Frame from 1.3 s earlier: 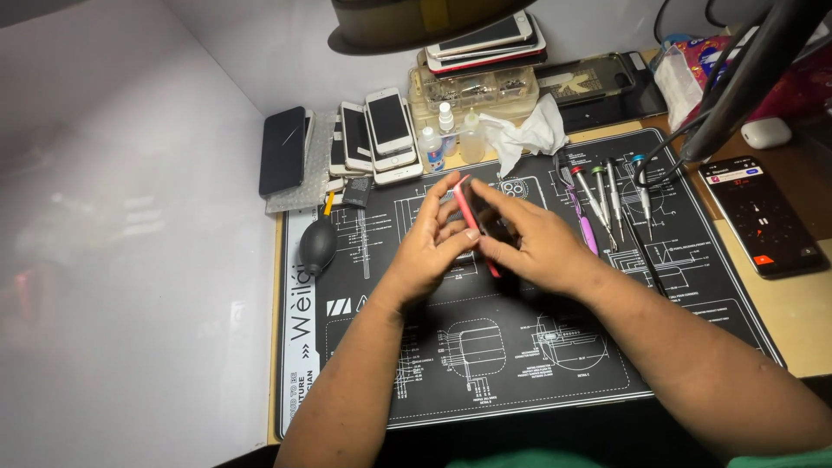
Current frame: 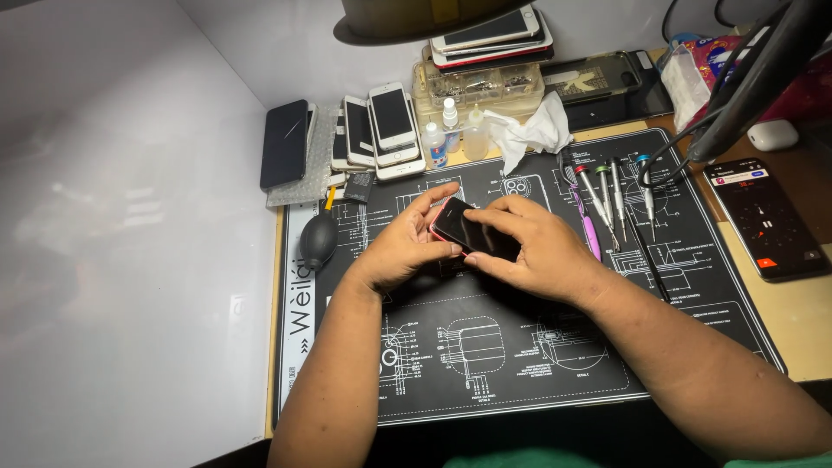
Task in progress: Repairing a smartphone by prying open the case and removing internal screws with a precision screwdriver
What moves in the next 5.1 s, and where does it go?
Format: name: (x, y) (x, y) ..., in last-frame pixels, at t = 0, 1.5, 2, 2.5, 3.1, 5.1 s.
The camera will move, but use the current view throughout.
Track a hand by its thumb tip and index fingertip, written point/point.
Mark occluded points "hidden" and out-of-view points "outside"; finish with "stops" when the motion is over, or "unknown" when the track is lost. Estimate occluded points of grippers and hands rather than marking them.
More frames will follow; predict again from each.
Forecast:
red smartphone body: (476, 235) (476, 274) (477, 273) (461, 264) (477, 276) (482, 253)
phone screen assembly: (477, 230) (441, 220) (442, 222) (416, 213) (436, 223) (428, 222)
left hand: (459, 253)/(456, 189) (436, 252)/(444, 233) (439, 254)/(445, 238) (428, 249)/(438, 228) (444, 258)/(458, 220) (457, 277)/(450, 218)
right hand: (474, 258)/(468, 215) (494, 250)/(484, 238) unknown

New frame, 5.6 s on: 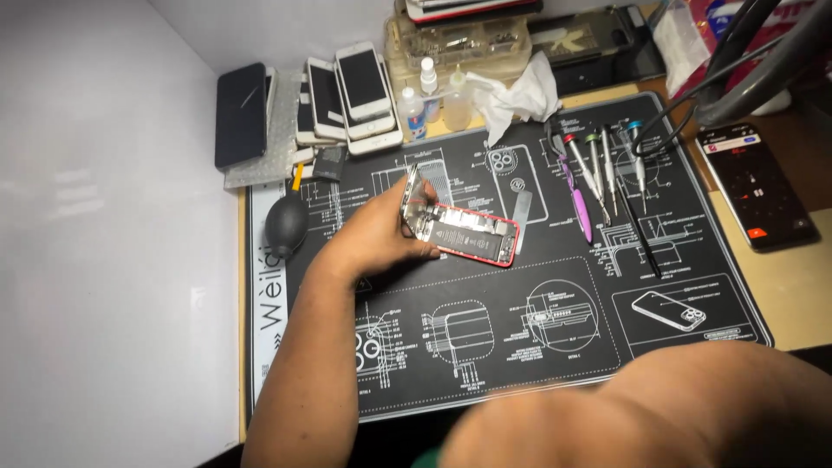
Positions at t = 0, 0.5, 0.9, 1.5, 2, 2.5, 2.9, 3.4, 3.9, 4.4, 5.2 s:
phone screen assembly: (415, 202) (397, 203) (398, 205) (408, 206) (405, 202) (413, 199) (406, 204) (406, 214) stops
red-capped precision screwdriver: (585, 173) (585, 173) (585, 173) (584, 177) (584, 179) (574, 154) (571, 133) (539, 78) (534, 89) (537, 98) (518, 184)
flat metal pry tool: (520, 218) (520, 218) (518, 243) (543, 223) (560, 209) stops
right hand: outside/(601, 454) (533, 202)/(556, 208) (510, 222)/(544, 218) (545, 182)/(555, 183) (583, 144)/(586, 152) (579, 159)/(595, 166) (577, 139)/(585, 145) (558, 119)/(565, 104) (530, 143)/(535, 145) (554, 120)/(557, 141) (546, 191)/(535, 187)

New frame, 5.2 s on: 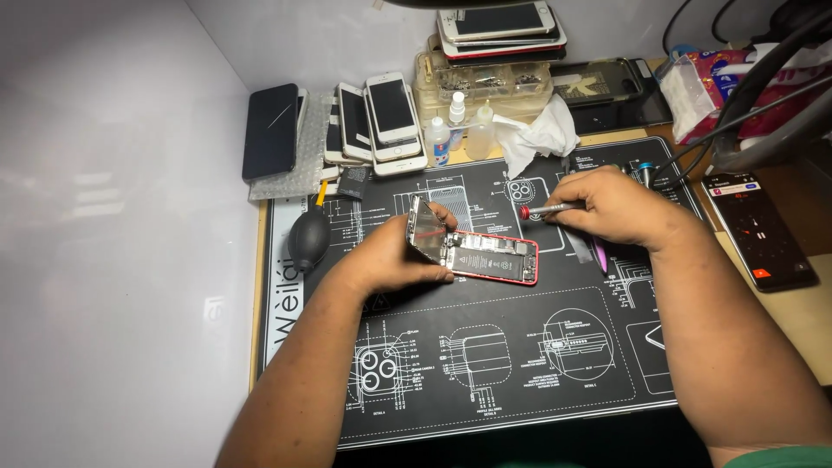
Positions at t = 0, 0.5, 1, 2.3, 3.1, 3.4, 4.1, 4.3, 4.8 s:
red-capped precision screwdriver: (554, 208) (548, 205) (545, 182) (525, 176) (517, 196) (506, 205) (536, 175) (526, 185) (534, 186)
left hand: (456, 280)/(450, 228) (459, 283)/(451, 230) (457, 281)/(451, 229) (454, 281)/(454, 227) (460, 280)/(452, 227) (453, 283)/(454, 223) (465, 281)/(457, 226) (463, 259)/(456, 210) (467, 224)/(469, 193)
right hand: (559, 220)/(549, 216) (551, 212)/(552, 211) (549, 194)/(555, 196) (516, 186)/(520, 193) (508, 206)/(505, 202) (494, 211)/(491, 206) (516, 180)/(507, 188) (498, 201)/(495, 207) (504, 196)/(496, 192)

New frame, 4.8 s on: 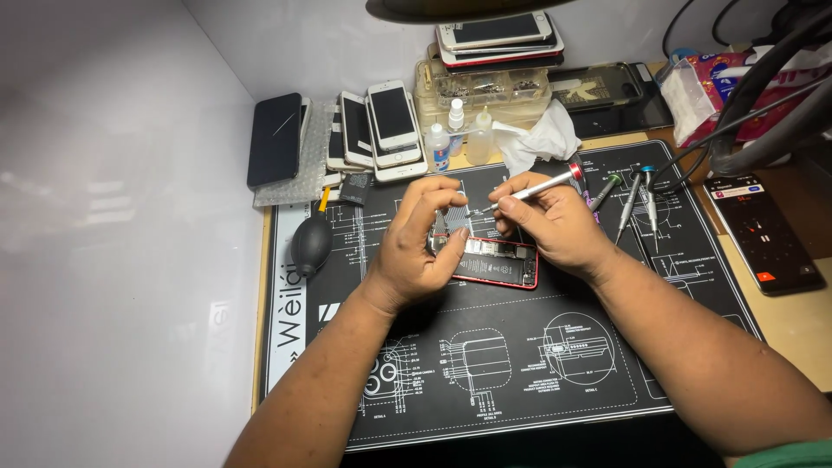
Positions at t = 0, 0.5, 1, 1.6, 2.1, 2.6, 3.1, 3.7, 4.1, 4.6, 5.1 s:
red-capped precision screwdriver: (532, 190) (533, 198) (531, 201) (522, 201) (502, 228) (474, 236) (468, 235) (473, 242) (470, 242) (461, 246) (488, 232)
left hand: (465, 228)/(466, 197) (459, 214)/(463, 212) (461, 216)/(463, 220) (468, 269)/(458, 198) (459, 290)/(451, 227) (457, 291)/(451, 230) (458, 290)/(453, 227) (455, 289)/(449, 228) (456, 292)/(450, 231) (458, 290)/(450, 237) (454, 290)/(452, 230)
right hand: (502, 201)/(494, 197) (503, 213)/(501, 201) (498, 219)/(496, 207) (492, 211)/(494, 209) (492, 248)/(492, 237) (474, 244)/(475, 239) (472, 242)/(474, 240) (479, 251)/(476, 241) (478, 252)/(476, 241) (474, 251)/(473, 238) (487, 234)/(488, 224)

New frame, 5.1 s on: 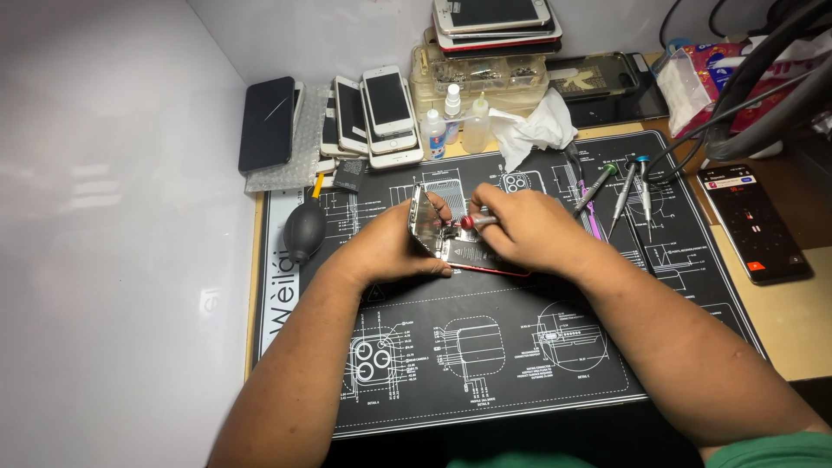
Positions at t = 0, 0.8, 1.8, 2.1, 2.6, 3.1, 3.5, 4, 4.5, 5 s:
phone screen assembly: (424, 218) (373, 188) (381, 193) (390, 186) (383, 194) (374, 207) (388, 213) (410, 205) (407, 202) (404, 195)
red-capped precision screwdriver: (484, 221) (500, 211) (499, 217) (496, 220) (499, 216) (513, 201) (509, 203) (506, 207) (508, 208) (494, 238)
left hand: (449, 278)/(448, 218) (393, 166)/(414, 195) (403, 187)/(422, 192) (430, 200)/(421, 185) (424, 181)/(411, 181) (391, 214)/(362, 168) (402, 220)/(364, 181) (414, 235)/(433, 185) (398, 221)/(405, 187) (455, 260)/(456, 222)
right hand: (483, 223)/(484, 213) (493, 222)/(500, 212) (495, 227)/(497, 216) (491, 229)/(496, 219) (495, 228)/(498, 216) (511, 208)/(513, 203) (506, 212)/(510, 205) (502, 215)/(506, 207) (515, 213)/(511, 208) (497, 239)/(496, 236)

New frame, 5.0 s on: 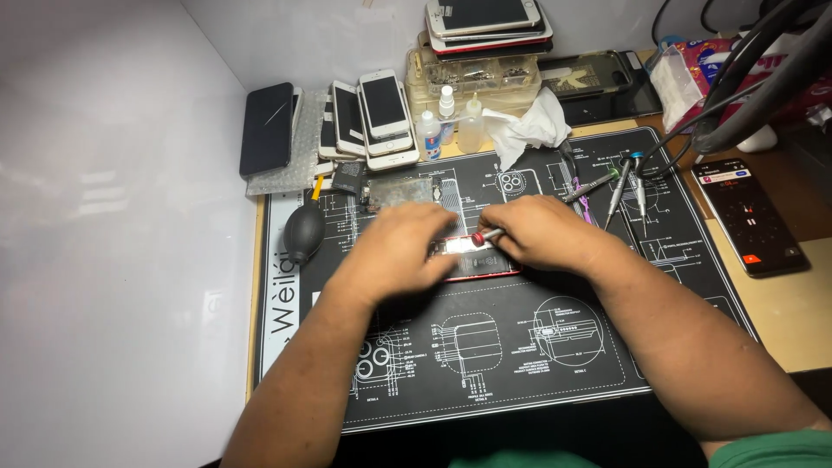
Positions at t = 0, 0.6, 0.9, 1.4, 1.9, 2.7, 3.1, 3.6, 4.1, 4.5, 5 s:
red-capped precision screwdriver: (493, 235) (501, 188) (496, 196) (487, 204) (487, 203) (491, 201) (490, 205) (519, 182) (512, 193) (501, 198) (492, 200)
left hand: (454, 258)/(455, 221) (453, 288)/(449, 234) (452, 286)/(450, 234) (452, 285)/(451, 233) (452, 285)/(451, 232) (453, 285)/(452, 232) (451, 285)/(454, 229) (458, 289)/(459, 241) (458, 290)/(458, 246) (457, 283)/(457, 229) (455, 280)/(459, 226)
right hand: (496, 236)/(495, 233) (492, 199)/(491, 192) (493, 214)/(504, 145) (485, 218)/(480, 171) (485, 217)/(479, 171) (487, 213)/(481, 168) (484, 215)/(478, 173) (506, 192)/(519, 137) (501, 204)/(506, 150) (494, 206)/(498, 158) (485, 210)/(484, 167)

